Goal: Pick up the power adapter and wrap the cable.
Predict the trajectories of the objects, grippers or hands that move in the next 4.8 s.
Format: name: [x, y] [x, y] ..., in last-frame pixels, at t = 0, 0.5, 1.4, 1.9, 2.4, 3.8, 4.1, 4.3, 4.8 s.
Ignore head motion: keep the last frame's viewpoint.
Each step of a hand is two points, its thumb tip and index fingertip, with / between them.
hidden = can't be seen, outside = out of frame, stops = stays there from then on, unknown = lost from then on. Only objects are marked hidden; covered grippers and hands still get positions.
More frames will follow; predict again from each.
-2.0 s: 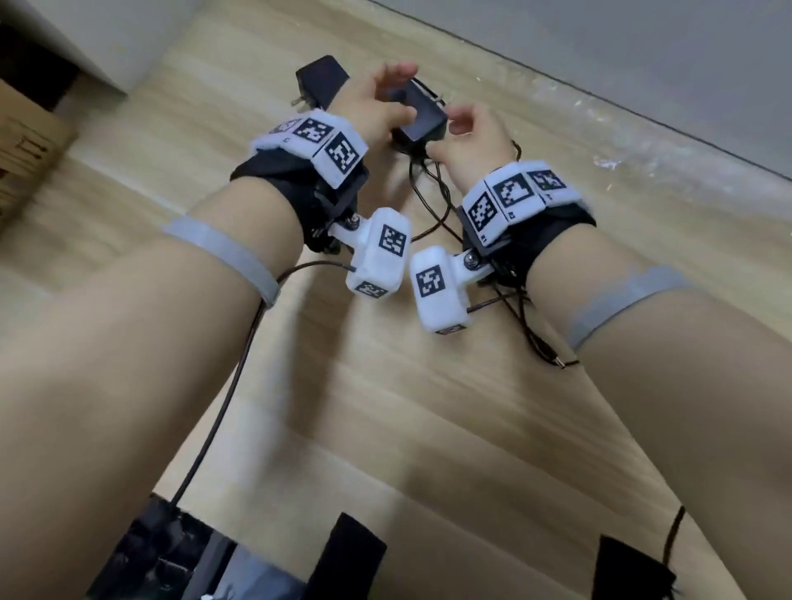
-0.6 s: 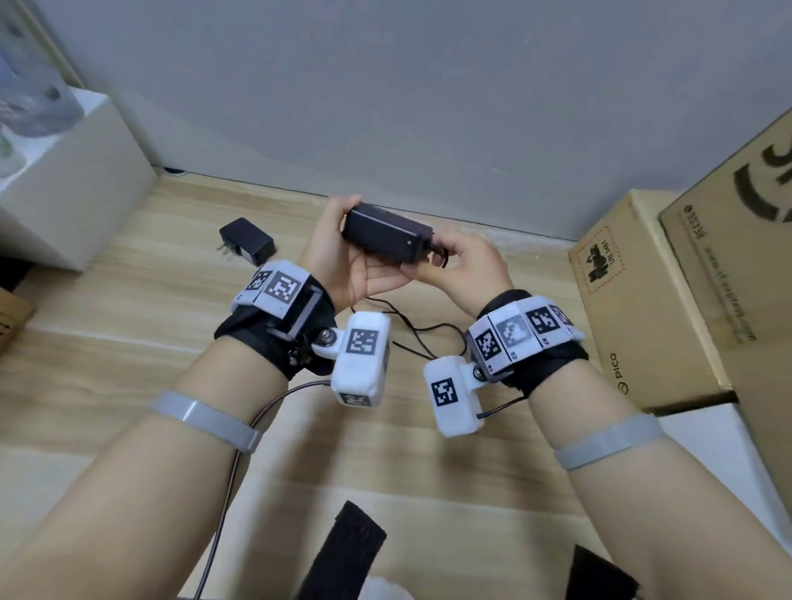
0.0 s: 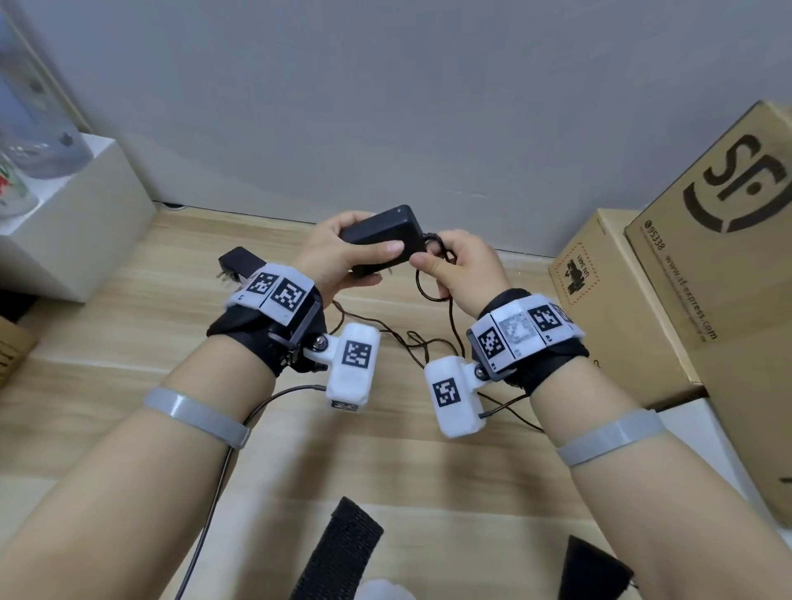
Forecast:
black power adapter with cable: [382, 239] [359, 221] [397, 237] [374, 251] [405, 291] [399, 292] [408, 290] [410, 248] [398, 247]
left hand: [399, 243]/[385, 224] [364, 200]/[369, 214] [401, 238]/[397, 228] [385, 261]/[368, 239] [403, 316]/[411, 279] [404, 307]/[404, 278] [410, 315]/[411, 273] [419, 265]/[411, 239] [405, 248]/[387, 235]
right hand: [410, 253]/[433, 264] [431, 292]/[438, 289] [404, 276]/[386, 282] [383, 284]/[400, 284] [421, 244]/[421, 250] [393, 274]/[403, 276] [426, 266]/[414, 270] [426, 271]/[415, 289] [387, 292]/[391, 325]

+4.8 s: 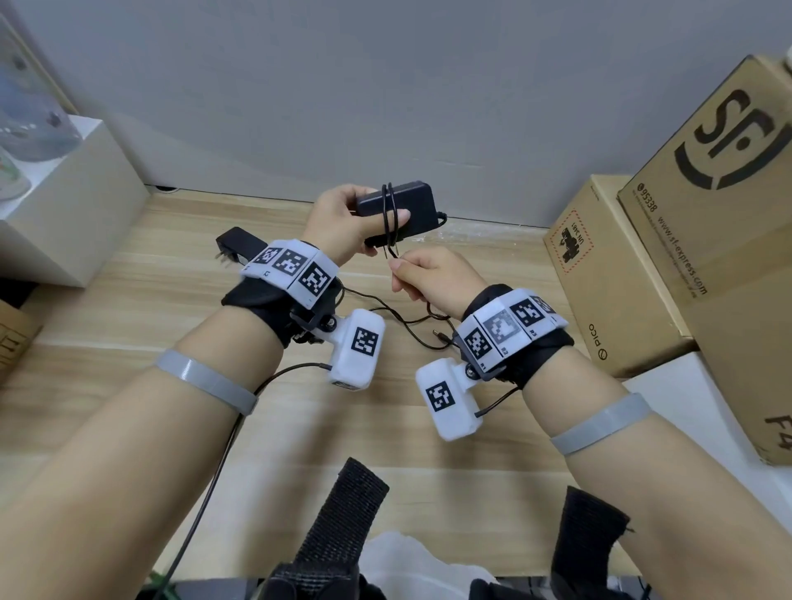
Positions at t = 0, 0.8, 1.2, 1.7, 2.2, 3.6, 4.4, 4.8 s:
black power adapter with cable: [397, 213] [380, 285] [400, 274] [401, 215] [395, 294] [375, 229] [387, 238] [394, 241]
left hand: [404, 214]/[385, 202] [382, 298]/[381, 272] [398, 286]/[409, 258] [407, 215]/[395, 205] [398, 304]/[396, 282] [388, 229]/[365, 218] [399, 243]/[383, 223] [410, 250]/[391, 224]
right hand: [388, 259]/[394, 289] [423, 195]/[432, 228] [440, 233]/[442, 262] [396, 260]/[385, 283] [400, 238]/[406, 247] [408, 237]/[406, 215] [419, 226]/[410, 228] [417, 234]/[425, 236]

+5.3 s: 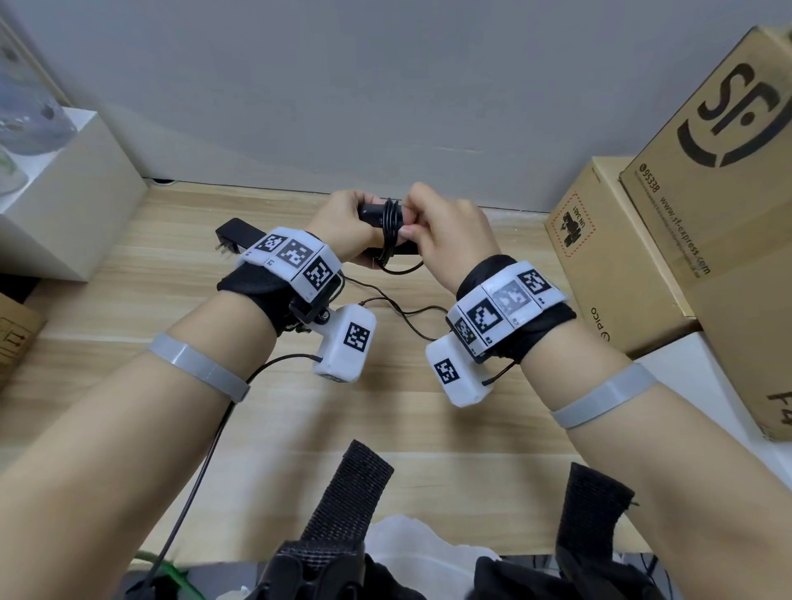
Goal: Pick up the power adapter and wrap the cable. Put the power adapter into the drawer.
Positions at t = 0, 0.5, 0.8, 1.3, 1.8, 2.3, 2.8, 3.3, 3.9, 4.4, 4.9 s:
black power adapter with cable: [389, 228] [387, 203] [400, 218] [397, 233] [404, 260] [428, 294] [425, 310] [394, 304] [261, 370] outside outside
left hand: [405, 234]/[389, 213] [406, 218]/[381, 192] [410, 228]/[400, 202] [421, 243]/[410, 222] [411, 267]/[418, 251] [420, 296]/[426, 283] [412, 314]/[421, 296] [403, 281]/[380, 275] [257, 378]/[248, 369] outside outside
right hand: [403, 226]/[407, 220] [390, 197]/[414, 203] [404, 207]/[424, 211] [406, 214]/[413, 208] [411, 213]/[414, 208] [454, 212]/[450, 223] [445, 236]/[446, 245] [389, 256]/[405, 279] [264, 333]/[289, 356] [61, 595]/[90, 592] [176, 594]/[187, 596]

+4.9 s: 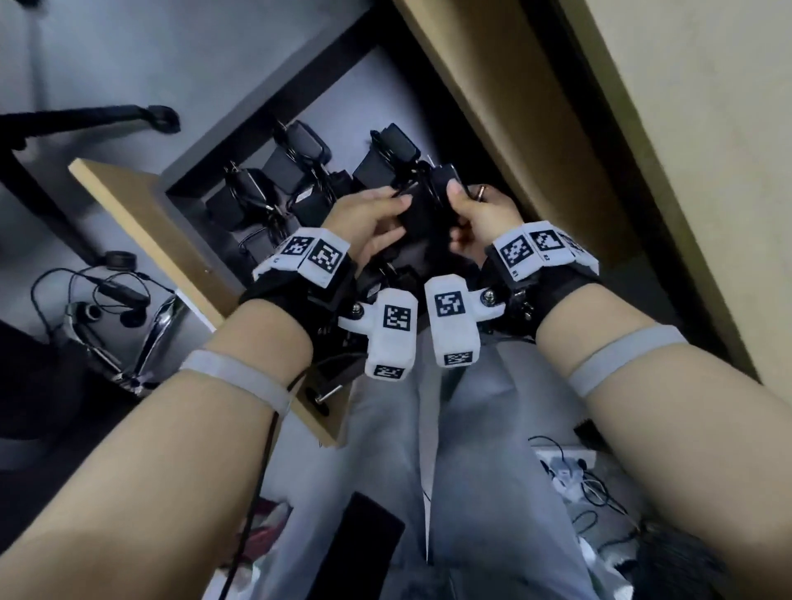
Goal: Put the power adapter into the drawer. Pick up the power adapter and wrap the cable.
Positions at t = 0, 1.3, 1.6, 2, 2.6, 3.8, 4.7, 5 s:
left hand: [409, 203]/[408, 192] outside unknown
right hand: [444, 183]/[454, 198] outside outside outside unknown

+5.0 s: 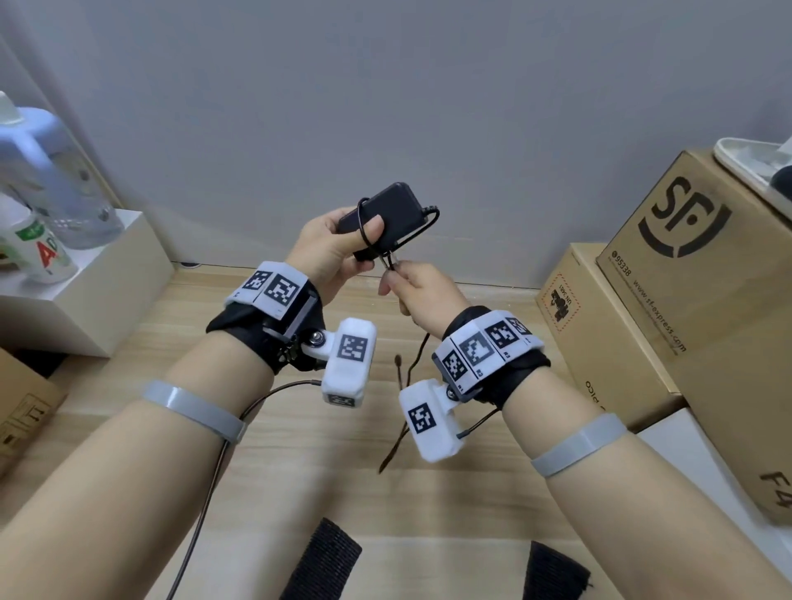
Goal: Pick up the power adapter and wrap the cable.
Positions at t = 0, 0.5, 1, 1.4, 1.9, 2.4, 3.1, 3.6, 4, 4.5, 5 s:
black power adapter with cable: [382, 220] [367, 259] [375, 302] [374, 337] [380, 240] [374, 263] [385, 263] [372, 282] [366, 330] [391, 278] [379, 275]
left hand: [390, 223]/[381, 215] [379, 271]/[359, 249] [378, 316]/[368, 286] [370, 352]/[379, 317] [386, 244]/[384, 231] [379, 276]/[366, 254] [392, 268]/[392, 264] [376, 282]/[361, 271] [369, 342]/[360, 316] [401, 289]/[398, 273] [380, 276]/[368, 270]
right hand: [387, 271]/[382, 293] [384, 304]/[375, 316] [414, 264]/[382, 269] [419, 243]/[396, 246] [389, 283]/[387, 302] [373, 302]/[372, 319] [400, 309]/[398, 330] [350, 323]/[375, 357] [377, 264]/[399, 293] [403, 301]/[398, 325] [387, 320]/[385, 332]

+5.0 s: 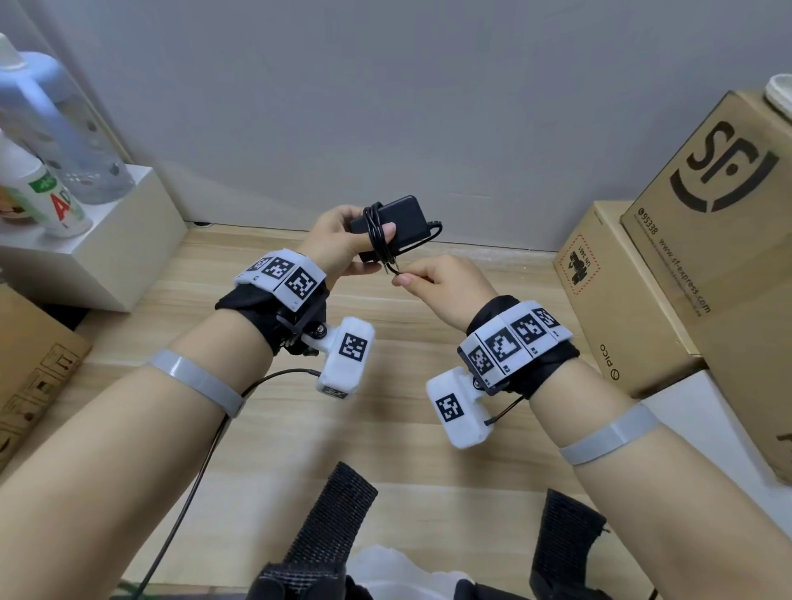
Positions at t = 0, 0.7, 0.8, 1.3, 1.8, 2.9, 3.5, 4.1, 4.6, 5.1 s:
black power adapter with cable: [390, 228] [383, 232] [388, 232] [396, 232] [397, 247] [388, 260] [409, 285] [409, 316] [343, 376] outside
left hand: [391, 229]/[379, 223] [391, 232]/[381, 228] [394, 232]/[387, 229] [396, 247]/[410, 234] [410, 257]/[412, 246] [398, 269]/[394, 250] [409, 292]/[411, 276] [411, 319]/[410, 300] [343, 383]/[336, 359] outside
right hand: [398, 274]/[396, 287] [404, 224]/[398, 227] [410, 216]/[402, 225] [418, 226]/[411, 223] [405, 241]/[402, 237] [397, 258]/[394, 247] [408, 235]/[411, 243] [397, 290]/[406, 272] [332, 361]/[328, 339] outside

